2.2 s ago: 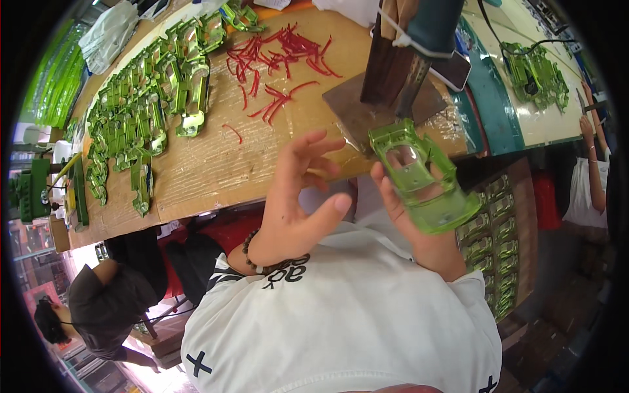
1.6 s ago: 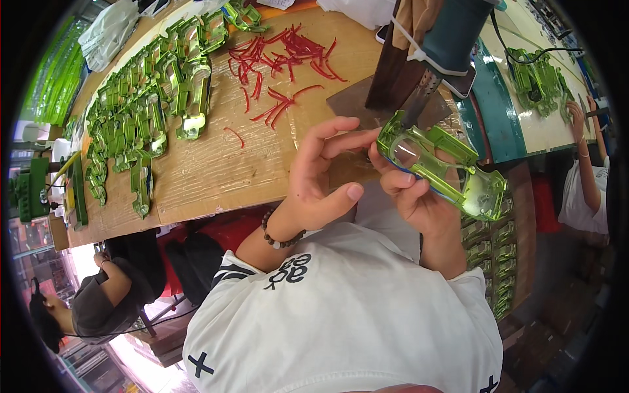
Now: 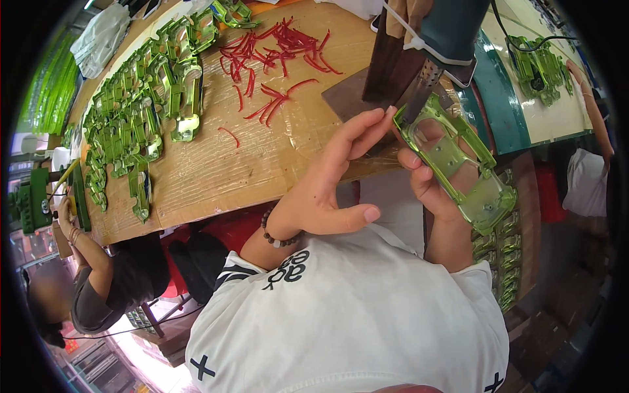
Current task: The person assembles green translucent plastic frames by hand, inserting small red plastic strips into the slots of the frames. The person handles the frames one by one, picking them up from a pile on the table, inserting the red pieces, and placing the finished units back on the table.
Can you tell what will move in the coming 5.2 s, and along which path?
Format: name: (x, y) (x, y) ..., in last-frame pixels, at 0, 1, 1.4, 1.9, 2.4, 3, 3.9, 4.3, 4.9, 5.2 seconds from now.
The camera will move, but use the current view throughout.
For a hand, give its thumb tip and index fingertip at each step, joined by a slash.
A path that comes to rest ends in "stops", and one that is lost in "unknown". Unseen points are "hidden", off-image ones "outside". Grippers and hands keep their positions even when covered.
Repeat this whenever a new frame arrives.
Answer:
green toy car shell: (454, 163) (523, 72) (534, 79) (524, 77) (524, 77) hidden hidden hidden hidden hidden
green toy car shell: (140, 193) (140, 193) (140, 193) (140, 193) (140, 193) (140, 193) (142, 181) (248, 205) (285, 202) (286, 209)
red plastic strip: (230, 135) (230, 135) (230, 135) (230, 135) (230, 135) (231, 133) (231, 131) (269, 190) hidden hidden
left hand: (378, 213)/(377, 110) (300, 145)/(298, 102) (308, 145)/(308, 105) (308, 146)/(305, 107) (312, 144)/(311, 108) (319, 144)/(316, 110) (163, 180)/(133, 177) (275, 237)/(265, 179) (330, 219)/(286, 155) (329, 231)/(293, 162)
right hand: (464, 122)/(425, 112) (506, 69)/(515, 64) (532, 70)/(538, 67) (529, 85)/(529, 79) (506, 66)/(516, 49) (517, 73)/(517, 52) (247, 134)/(239, 124) (281, 176)/(258, 170) (313, 195)/(320, 174) (307, 216)/(323, 194)

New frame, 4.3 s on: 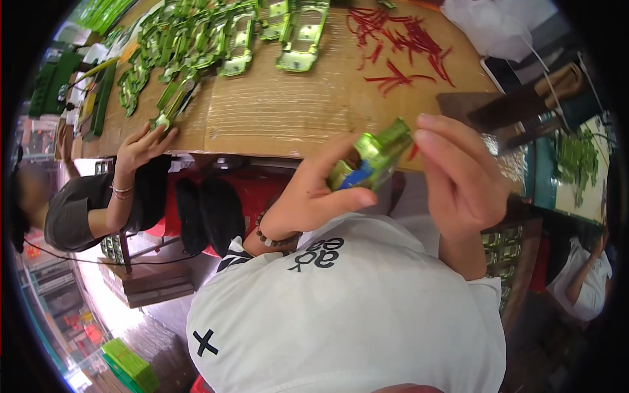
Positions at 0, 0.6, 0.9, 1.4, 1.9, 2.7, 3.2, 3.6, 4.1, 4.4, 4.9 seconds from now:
green toy car shell: (371, 157) (434, 169) (430, 176) (427, 186) (487, 204) (518, 197) stops
left hand: (373, 202)/(371, 143) (419, 204)/(409, 130) (416, 214)/(413, 139) (408, 217)/(414, 150) (430, 217)/(425, 138) (466, 200)/(484, 133) (468, 207)/(486, 135) (472, 204)/(484, 125) (473, 211)/(496, 126) (472, 215)/(499, 129) (471, 215)/(496, 127)
right hand: (424, 144)/(425, 128) (435, 174)/(460, 158) (424, 191)/(460, 175) (407, 199)/(459, 185) (493, 175)/(467, 160) (516, 175)/(493, 148) (517, 179)/(494, 150) (513, 163)/(491, 137) (523, 173)/(511, 154) stops

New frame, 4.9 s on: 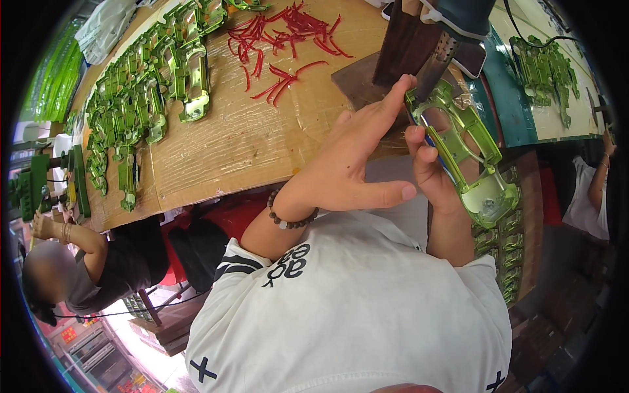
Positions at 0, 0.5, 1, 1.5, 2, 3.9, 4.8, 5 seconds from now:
green toy car shell: (460, 153) (466, 144) (463, 145) (464, 145) (460, 140) hidden hidden hidden
green toy car shell: (128, 182) (128, 182) (128, 182) (128, 182) (128, 182) (128, 182) (180, 141) (212, 128)
left hand: (406, 194)/(402, 80) (402, 199)/(404, 87) (397, 199)/(397, 88) (399, 200)/(401, 90) (290, 116)/(296, 73) (148, 149)/(116, 160) (217, 142)/(161, 136) (251, 139)/(193, 117)
right hand: (472, 120)/(434, 100) (466, 107)/(433, 100) (471, 104)/(430, 89) (469, 102)/(433, 92) (492, 120)/(445, 99) (382, 179)/(382, 175) (288, 84)/(288, 77) (285, 85)/(275, 78)

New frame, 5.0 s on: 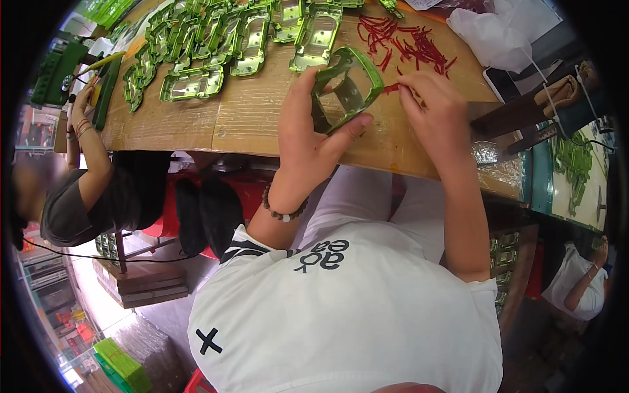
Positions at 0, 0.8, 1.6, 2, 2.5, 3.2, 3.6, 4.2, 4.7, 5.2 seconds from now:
green toy car shell: (346, 90) (439, 184) (452, 196) (409, 207) (438, 238) (454, 213) (465, 210) (463, 201) (461, 199) (457, 194)
red plastic strip: (392, 87) (462, 193) hidden hidden hidden (474, 222) (491, 212) (483, 203) hidden hidden
left hand: (364, 120)/(321, 70) (429, 227)/(428, 153) (425, 205)/(441, 192) (361, 227)/(410, 189) (420, 261)/(439, 225) (442, 247)/(450, 193) (444, 247)/(458, 186) (446, 238)/(456, 177) (447, 238)/(456, 177) (446, 230)/(453, 173)
right hand: (410, 91)/(406, 81) (464, 188)/(476, 170) (513, 234)/(529, 225) (429, 255)/(428, 248) (463, 249)/(476, 242) (471, 223)/(488, 205) (473, 230)/(493, 213) (455, 228)/(486, 209) (454, 221)/(483, 206) (451, 209)/(484, 198)

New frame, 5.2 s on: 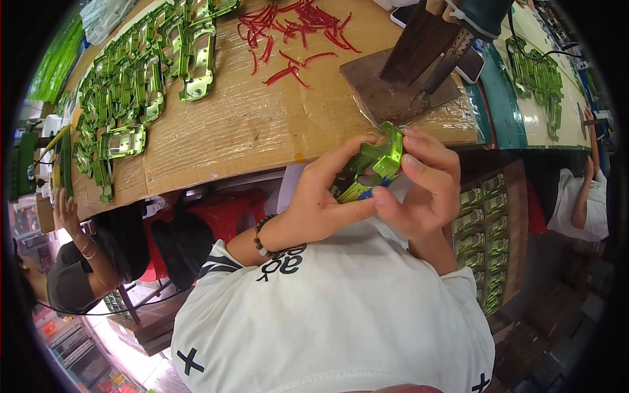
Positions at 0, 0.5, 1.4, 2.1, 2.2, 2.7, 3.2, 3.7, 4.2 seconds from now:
green toy car shell: (371, 165) (386, 178) (455, 146) (455, 141) (456, 141) (459, 144) (462, 143) (467, 149) (467, 229)
left hand: (381, 207)/(374, 139) (386, 220)/(385, 145) (375, 150)/(379, 91) (370, 146)/(382, 94) (372, 148)/(383, 95) (376, 153)/(387, 99) (396, 173)/(400, 88) (397, 186)/(402, 91) (287, 98)/(313, 56)
right hand: (375, 184)/(407, 160) (382, 201)/(427, 166) (443, 112)/(411, 97) (440, 106)/(397, 94) (441, 105)/(396, 93) (442, 108)/(400, 97) (463, 109)/(430, 90) (470, 113)/(438, 90) (486, 210)/(475, 196)

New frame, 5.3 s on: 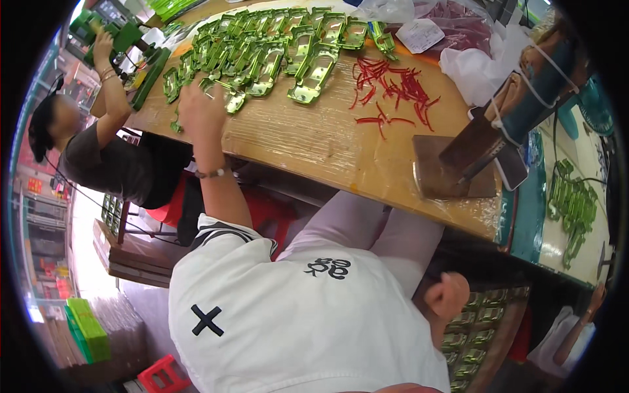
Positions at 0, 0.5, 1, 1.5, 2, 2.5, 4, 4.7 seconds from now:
green toy car shell: (179, 120) (185, 105) (191, 85) (401, 167) (399, 181) (396, 194) (393, 263) (398, 220)
red plastic strip: hidden hidden (365, 104) (443, 184) (448, 164) (445, 206) hidden hidden
left hand: (219, 82)/(202, 78) (190, 112)/(180, 104) (200, 103)/(192, 94) (375, 191)/(396, 154) (376, 204)/(402, 163) (365, 210)/(399, 176) (380, 225)/(388, 283) (379, 250)/(393, 199)
right hand: (444, 280)/(447, 274) (367, 127)/(366, 124) (378, 114)/(370, 102) (441, 182)/(450, 167) (441, 189)/(445, 171) (427, 222)/(460, 198) (430, 295)/(435, 261) (389, 244)/(448, 218)

